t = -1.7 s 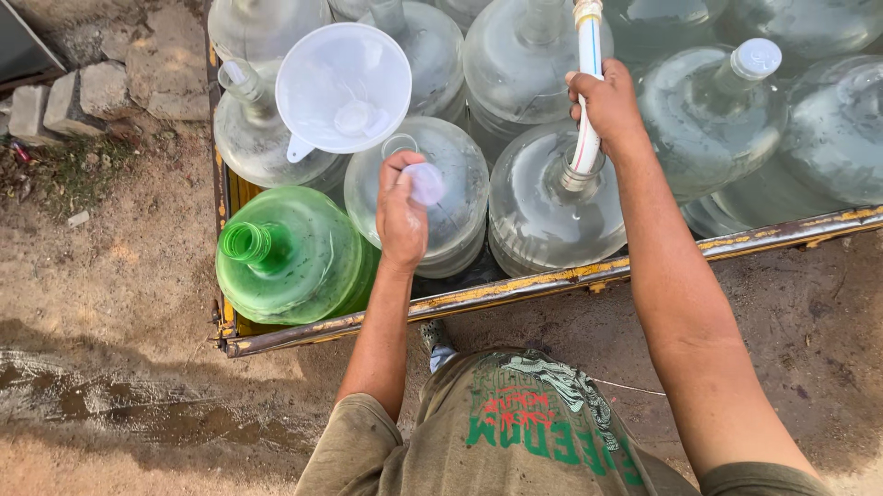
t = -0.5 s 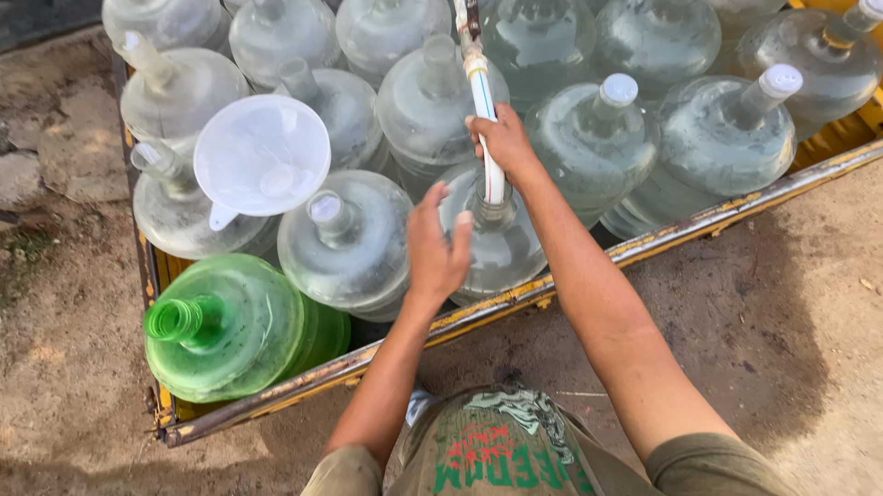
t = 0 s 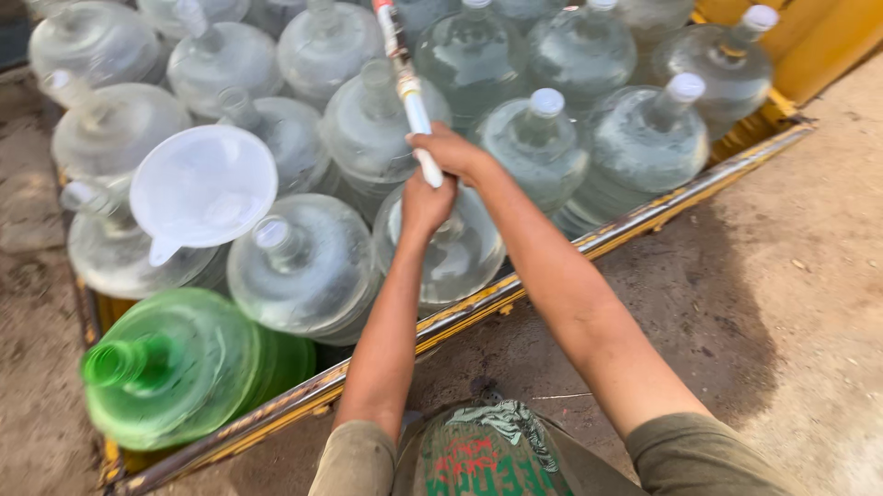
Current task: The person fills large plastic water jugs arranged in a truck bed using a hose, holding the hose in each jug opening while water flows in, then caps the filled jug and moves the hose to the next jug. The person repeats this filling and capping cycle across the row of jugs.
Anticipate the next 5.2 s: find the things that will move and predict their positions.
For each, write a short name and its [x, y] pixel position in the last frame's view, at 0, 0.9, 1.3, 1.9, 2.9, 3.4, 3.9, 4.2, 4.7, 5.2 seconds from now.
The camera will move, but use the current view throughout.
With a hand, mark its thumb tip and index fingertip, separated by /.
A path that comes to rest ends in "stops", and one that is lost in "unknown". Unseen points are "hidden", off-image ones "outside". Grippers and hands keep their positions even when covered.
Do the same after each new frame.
right hand: [406, 135]/[412, 136] [411, 139]/[430, 117] [417, 136]/[437, 128] [412, 131]/[429, 127] stops

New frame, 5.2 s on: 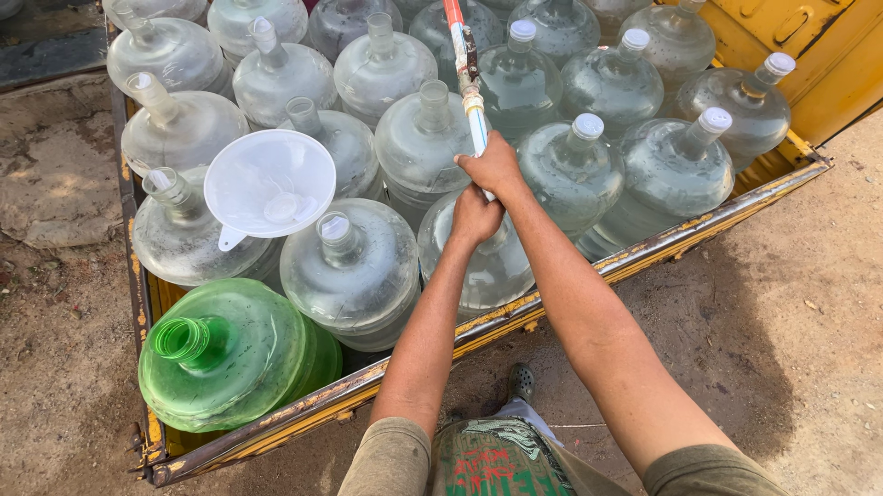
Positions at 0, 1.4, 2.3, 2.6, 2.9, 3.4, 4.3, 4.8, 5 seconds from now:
right hand: [454, 156]/[480, 142] [459, 150]/[481, 139] [455, 150]/[480, 139] [460, 149]/[482, 139] [462, 148]/[482, 140] stops

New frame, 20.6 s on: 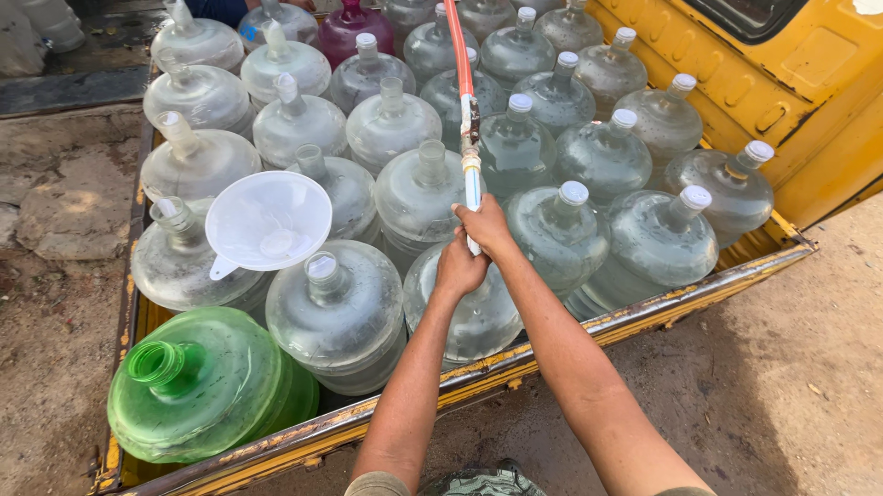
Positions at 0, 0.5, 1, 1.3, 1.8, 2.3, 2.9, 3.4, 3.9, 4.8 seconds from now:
left hand: [490, 250]/[473, 231] [490, 249]/[472, 232] [489, 250]/[472, 232] [489, 252]/[475, 233] [489, 251]/[476, 236] [486, 249]/[478, 243] [487, 249]/[475, 238] [491, 254]/[481, 244] [458, 257]/[445, 229] [307, 258]/[305, 252]

